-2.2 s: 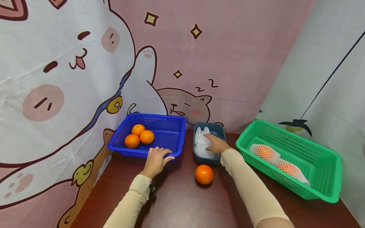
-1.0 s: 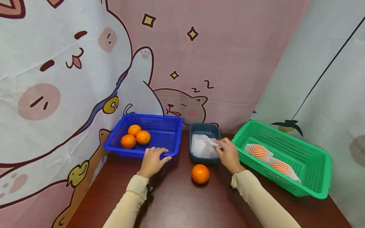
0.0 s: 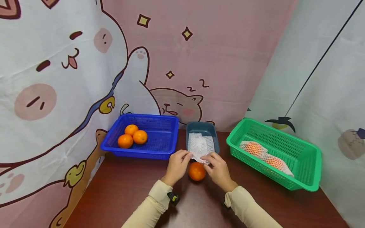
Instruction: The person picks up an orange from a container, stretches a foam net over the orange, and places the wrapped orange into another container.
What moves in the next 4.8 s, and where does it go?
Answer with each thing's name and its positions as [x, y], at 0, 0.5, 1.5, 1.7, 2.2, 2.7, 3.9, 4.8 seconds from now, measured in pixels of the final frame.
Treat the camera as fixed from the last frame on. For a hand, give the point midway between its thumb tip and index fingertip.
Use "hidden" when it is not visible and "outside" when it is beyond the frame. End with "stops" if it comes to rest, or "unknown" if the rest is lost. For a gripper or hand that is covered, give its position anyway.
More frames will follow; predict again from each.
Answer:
orange: [197, 172] [197, 172] [198, 171] [198, 170] [197, 170] [192, 161] [201, 166] [199, 166]
white foam net: [200, 156] [201, 163] [212, 159] [213, 162] [213, 165] [213, 167] [209, 169] [201, 162]
left hand: [196, 155] [201, 159] [204, 163] [203, 168] [202, 170] [196, 161] [204, 166] [199, 164]
right hand: [205, 162] [211, 153] [217, 158] [217, 160] [217, 164] [216, 167] [214, 160] [212, 164]

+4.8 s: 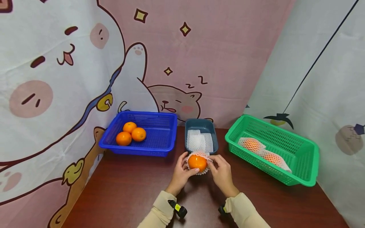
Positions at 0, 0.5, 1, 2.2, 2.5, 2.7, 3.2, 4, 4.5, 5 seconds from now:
orange: [197, 163] [195, 164] [194, 161] [205, 168] [204, 168] [201, 170] [204, 175] [208, 178] [210, 183] [217, 183]
white foam net: [200, 159] [197, 160] [198, 161] [205, 170] [203, 169] [201, 171] [204, 177] [206, 179] [209, 185] [216, 184]
left hand: [198, 161] [197, 161] [197, 161] [202, 165] [206, 169] [204, 170] [207, 175] [184, 157] [174, 153] [175, 150]
right hand: [211, 161] [208, 165] [204, 170] [210, 164] [207, 165] [206, 166] [206, 174] [208, 175] [211, 180] [219, 179]

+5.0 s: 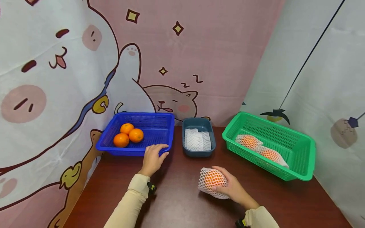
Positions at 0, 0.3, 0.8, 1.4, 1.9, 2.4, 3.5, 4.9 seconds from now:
orange: [215, 181] [233, 167] [273, 142] [293, 148] [288, 153] [286, 157] stops
white foam net: [213, 182] [231, 168] [271, 142] [291, 147] [286, 153] [284, 157] [291, 160] [291, 160]
right hand: [217, 177] [237, 163] [277, 139] [298, 145] [293, 153] [294, 154] [264, 150] [257, 154]

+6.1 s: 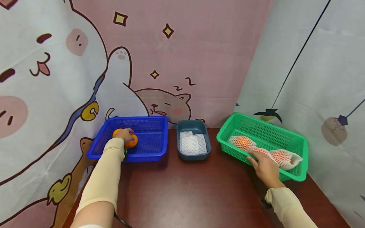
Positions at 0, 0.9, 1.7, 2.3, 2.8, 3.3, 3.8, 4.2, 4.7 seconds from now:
orange: [131, 141] [134, 146] [145, 131] [174, 152] [185, 174] stops
left hand: [136, 136] [142, 146] [152, 128] [180, 147] [191, 169] [190, 174] [187, 171] [177, 162] [159, 155]

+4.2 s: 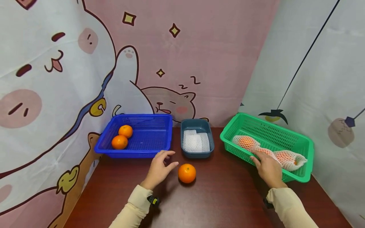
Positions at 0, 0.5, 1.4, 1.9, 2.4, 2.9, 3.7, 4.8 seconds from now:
white foam net: hidden hidden [192, 143] [192, 143] [191, 142] [191, 143] [192, 141] [197, 152]
left hand: [180, 158] [163, 152] [163, 152] [163, 152] [163, 152] [163, 152] [164, 152] [187, 151]
right hand: [255, 156] [256, 155] [240, 141] [203, 134] [194, 141] [198, 140] [201, 137] [206, 149]

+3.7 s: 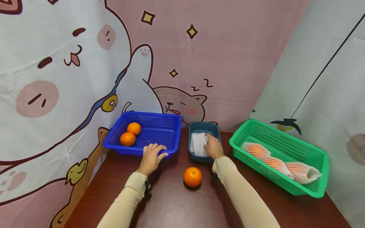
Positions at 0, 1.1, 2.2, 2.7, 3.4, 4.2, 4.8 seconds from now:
white foam net: [200, 144] [205, 155] [205, 171] [206, 169] [209, 169] [213, 172] [212, 174]
left hand: [171, 152] [195, 154] [208, 165] [210, 167] [210, 167] [200, 174] [200, 176]
right hand: [209, 140] [215, 153] [208, 155] [220, 165] [214, 164] [213, 168] [212, 170]

